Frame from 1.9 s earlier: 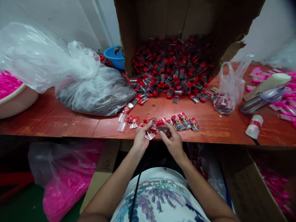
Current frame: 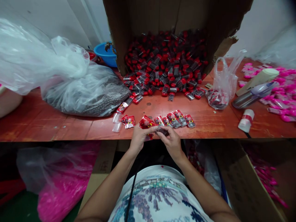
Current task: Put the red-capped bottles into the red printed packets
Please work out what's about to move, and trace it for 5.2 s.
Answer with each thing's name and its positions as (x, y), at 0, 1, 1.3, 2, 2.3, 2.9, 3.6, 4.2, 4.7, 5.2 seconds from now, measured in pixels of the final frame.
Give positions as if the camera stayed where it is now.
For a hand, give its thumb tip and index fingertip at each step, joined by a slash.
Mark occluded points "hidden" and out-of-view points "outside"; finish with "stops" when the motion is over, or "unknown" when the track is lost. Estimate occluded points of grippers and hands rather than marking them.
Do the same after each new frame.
stack of red printed packets: (145, 125) (143, 126) (146, 128) (148, 131) (149, 126) (143, 124) (146, 125) stops
red-capped bottle: (160, 129) (159, 129) (158, 128) (169, 122) (161, 120) hidden hidden hidden hidden hidden
red-capped bottle: (171, 96) (171, 96) (171, 96) (171, 96) (171, 96) (171, 98) (197, 100) (160, 126) stops
red printed packet: (149, 123) (149, 123) (153, 125) (166, 120) (159, 119) hidden hidden hidden hidden hidden
left hand: (158, 128)/(153, 125) (154, 126)/(150, 123) (158, 130)/(154, 123) (153, 125)/(150, 118) (155, 123)/(151, 117) (147, 117)/(145, 116) (146, 117)/(144, 119) (149, 117)/(148, 119) (149, 117)/(147, 119) (151, 118)/(147, 119)
right hand: (159, 133)/(159, 129) (160, 134)/(160, 125) (160, 133)/(161, 126) (166, 125)/(168, 118) (158, 126)/(155, 119) (175, 98)/(168, 96) (191, 105)/(198, 94) (158, 130)/(159, 119) stops

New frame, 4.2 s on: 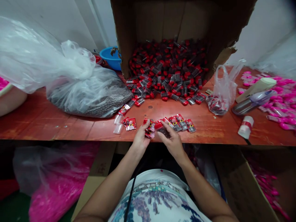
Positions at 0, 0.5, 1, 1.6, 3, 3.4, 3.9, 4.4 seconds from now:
red printed packet: hidden hidden hidden (153, 123) (155, 125) (154, 125) (159, 127) hidden
left hand: (151, 120)/(150, 122) (151, 119)/(149, 121) (153, 121)/(149, 121) (159, 128)/(153, 122) (162, 132)/(158, 128) (161, 131)/(156, 129) (162, 133)/(160, 129) (158, 125)/(156, 122)
right hand: (159, 133)/(160, 121) (161, 133)/(162, 121) (159, 134)/(161, 123) (162, 133)/(161, 125) (164, 133)/(164, 130) (162, 137)/(162, 127) (163, 135)/(163, 127) (188, 105)/(185, 103)

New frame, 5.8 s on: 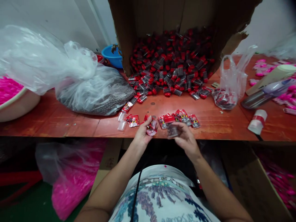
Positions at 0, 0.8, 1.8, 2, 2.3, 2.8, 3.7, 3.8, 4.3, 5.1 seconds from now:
stack of red printed packets: (151, 125) (144, 122) (147, 122) (149, 122) (149, 122) (153, 125) (151, 125) (149, 124) (150, 122) (146, 125)
red-capped bottle: (172, 128) (161, 128) (163, 127) (164, 126) (164, 126) (179, 118) hidden hidden hidden hidden
red-capped bottle: (194, 95) (194, 95) (194, 95) (194, 95) (194, 95) (194, 95) (195, 98) (196, 98) (164, 121) (163, 130)
red printed packet: hidden (151, 120) (153, 122) (154, 121) (156, 122) (176, 115) (174, 116) (174, 116) hidden hidden
left hand: (152, 116)/(150, 120) (155, 122)/(152, 120) (161, 127)/(157, 126) (162, 127)/(158, 125) (161, 126)/(158, 123) (157, 123)/(157, 121) (155, 118)/(153, 120) (154, 117)/(151, 119) (157, 118)/(156, 119) (151, 122)/(149, 123)
right hand: (173, 137)/(171, 126) (160, 133)/(160, 125) (161, 131)/(162, 126) (163, 130)/(164, 125) (164, 131)/(163, 121) (176, 121)/(178, 113) (198, 101)/(199, 98) (198, 100)/(199, 98) (157, 127)/(159, 121) (160, 134)/(160, 132)

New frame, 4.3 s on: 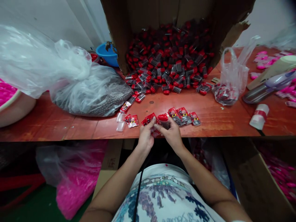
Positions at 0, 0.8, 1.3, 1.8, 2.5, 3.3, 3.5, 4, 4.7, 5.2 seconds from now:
stack of red printed packets: (149, 122) (145, 126) (145, 126) (143, 125) (142, 125) (141, 124) (142, 125) (144, 125) (141, 124) (144, 125)
red-capped bottle: (163, 121) (163, 131) (165, 129) (163, 130) (162, 131) (161, 131) (162, 132) (162, 129) (158, 127) (161, 128)
left hand: (156, 117)/(155, 119) (150, 122)/(148, 123) (151, 122)/(149, 123) (150, 121)/(148, 122) (153, 125)/(148, 123) (155, 128)/(150, 123) (157, 130)/(150, 120) (158, 130)/(154, 122) (153, 125)/(149, 125) (157, 128)/(154, 127)
right hand: (156, 127)/(158, 121) (160, 134)/(159, 132) (162, 132)/(160, 126) unknown

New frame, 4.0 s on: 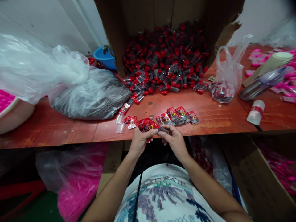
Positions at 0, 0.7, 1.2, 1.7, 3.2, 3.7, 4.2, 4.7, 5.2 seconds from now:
stack of red printed packets: (142, 126) (140, 125) (143, 126) (151, 123) (169, 123) (137, 127) (129, 126) (138, 124) (147, 126)
red-capped bottle: (138, 99) (138, 99) (138, 99) (138, 99) (138, 99) (138, 99) (138, 102) (161, 118) (161, 126)
red printed packet: (152, 126) (151, 124) (154, 125) (158, 125) hidden hidden hidden hidden hidden
left hand: (157, 129)/(152, 122) (151, 125)/(148, 125) (156, 128)/(153, 127) (160, 124)/(153, 116) (171, 122)/(170, 119) (141, 124)/(140, 120) (133, 124)/(129, 121) (142, 122)/(139, 121) (151, 120)/(150, 119)
right hand: (159, 132)/(160, 127) (159, 133)/(158, 122) (158, 134)/(158, 122) (179, 112)/(182, 102) (174, 124)/(173, 119) (145, 121)/(139, 116) (139, 106)/(136, 100) (162, 120)/(159, 116) (160, 130)/(158, 124)

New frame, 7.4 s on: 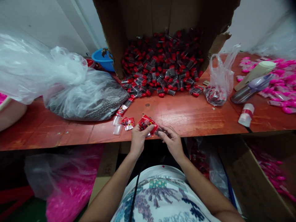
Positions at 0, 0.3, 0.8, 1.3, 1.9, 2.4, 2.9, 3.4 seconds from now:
red printed packet: (150, 123) (150, 123) (151, 125) (153, 118) (150, 123) (150, 126) (151, 123) (154, 125)
left hand: (153, 126)/(151, 124) (151, 125)/(150, 122) (153, 127)/(151, 123) (152, 126)/(150, 126) (156, 129)/(152, 126) (158, 131)/(154, 127) (156, 128)/(151, 124) (158, 130)/(155, 126)

